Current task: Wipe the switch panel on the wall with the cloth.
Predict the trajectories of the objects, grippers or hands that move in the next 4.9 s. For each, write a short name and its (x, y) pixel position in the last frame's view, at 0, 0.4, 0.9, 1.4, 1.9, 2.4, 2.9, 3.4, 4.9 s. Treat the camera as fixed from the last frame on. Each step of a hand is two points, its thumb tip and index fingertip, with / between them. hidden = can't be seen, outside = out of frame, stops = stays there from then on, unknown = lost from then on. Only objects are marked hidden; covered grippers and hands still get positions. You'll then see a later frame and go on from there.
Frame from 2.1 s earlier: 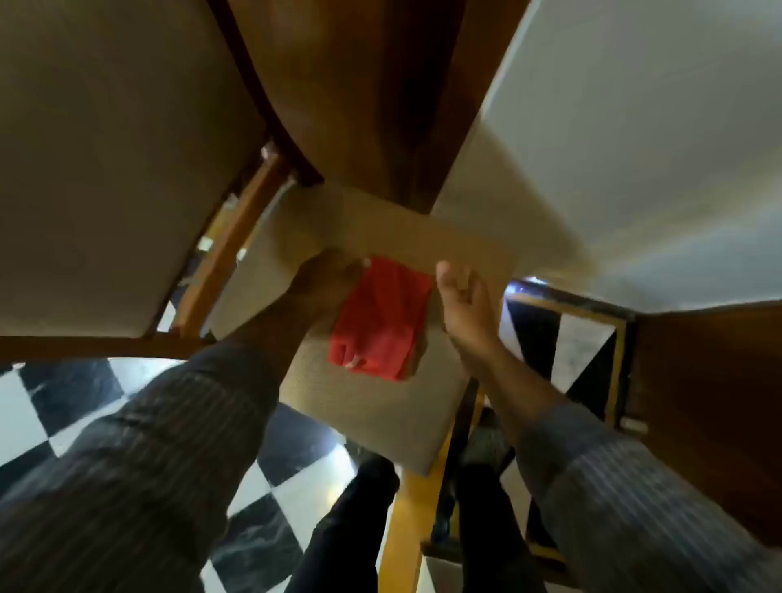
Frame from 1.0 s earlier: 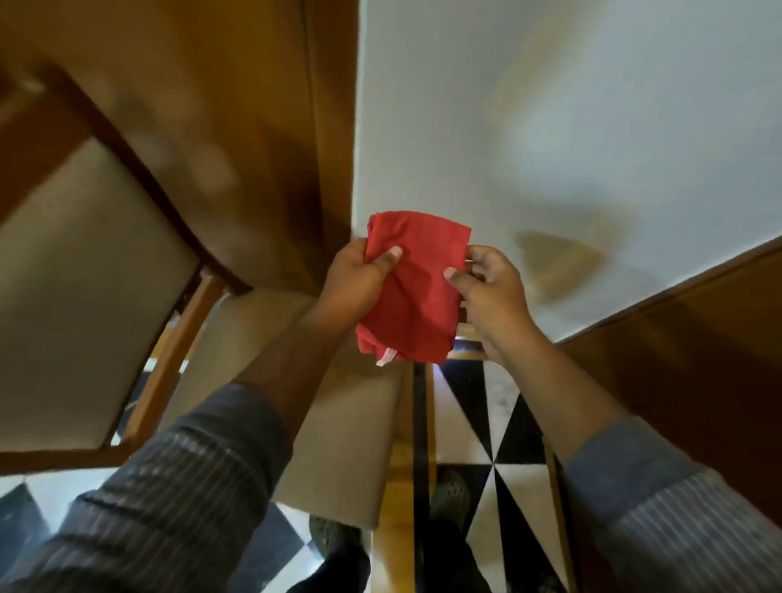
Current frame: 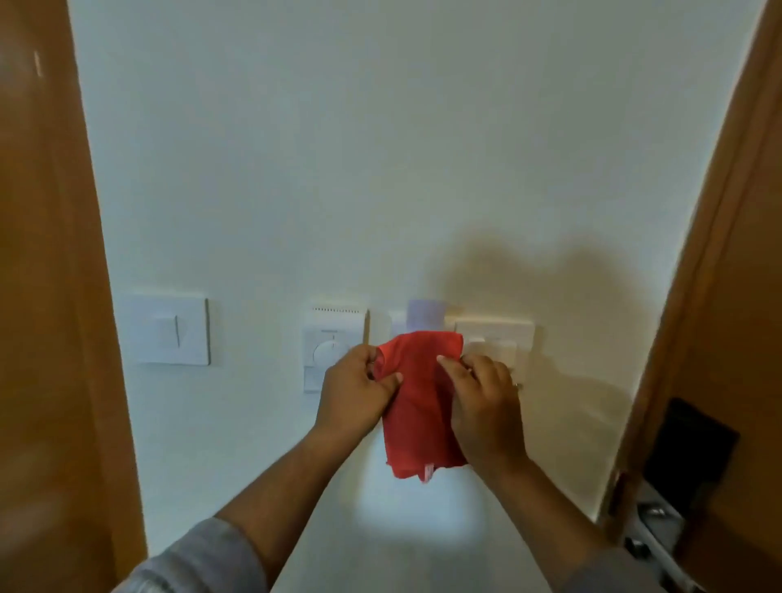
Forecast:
red cloth: (422, 401) (424, 373) (425, 363) (423, 363) (420, 359) (418, 370) (422, 372) (446, 381) (442, 384)
left hand: (400, 375)/(390, 370) (406, 349)/(390, 334) (389, 232)/(373, 159) (388, 230)/(374, 156) (386, 227)/(364, 152) (383, 232)/(358, 155) (384, 232)/(358, 155) (385, 234)/(360, 154) (383, 231)/(336, 147)
right hand: (459, 376)/(450, 359) (429, 353)/(440, 326) (383, 359)/(389, 316) (379, 367)/(388, 322) (371, 365)/(385, 313) (375, 368)/(403, 320) (386, 365)/(426, 322) (406, 390)/(405, 345) (399, 405)/(402, 348)

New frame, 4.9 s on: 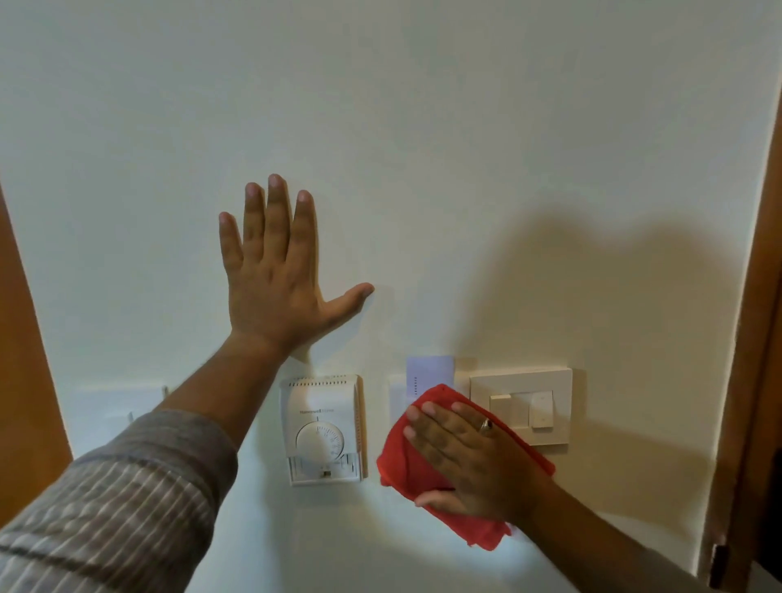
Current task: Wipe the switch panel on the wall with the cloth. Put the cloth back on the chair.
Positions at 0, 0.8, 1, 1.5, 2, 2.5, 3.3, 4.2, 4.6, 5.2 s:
red cloth: (459, 466) (428, 457) (444, 470) (451, 462) (451, 473) (469, 485) (422, 468) outside outside outside
left hand: (365, 279)/(294, 189) (366, 274)/(294, 189) (364, 276)/(294, 189) (365, 275)/(295, 188) (364, 276)/(295, 189) (363, 276)/(295, 190) (353, 322)/(301, 260) outside outside outside
right hand: (412, 488)/(406, 418) (370, 468)/(397, 390) (394, 489)/(393, 418) (401, 472)/(409, 403) (402, 477)/(408, 414) (421, 493)/(422, 430) (426, 412)/(418, 385) outside outside outside

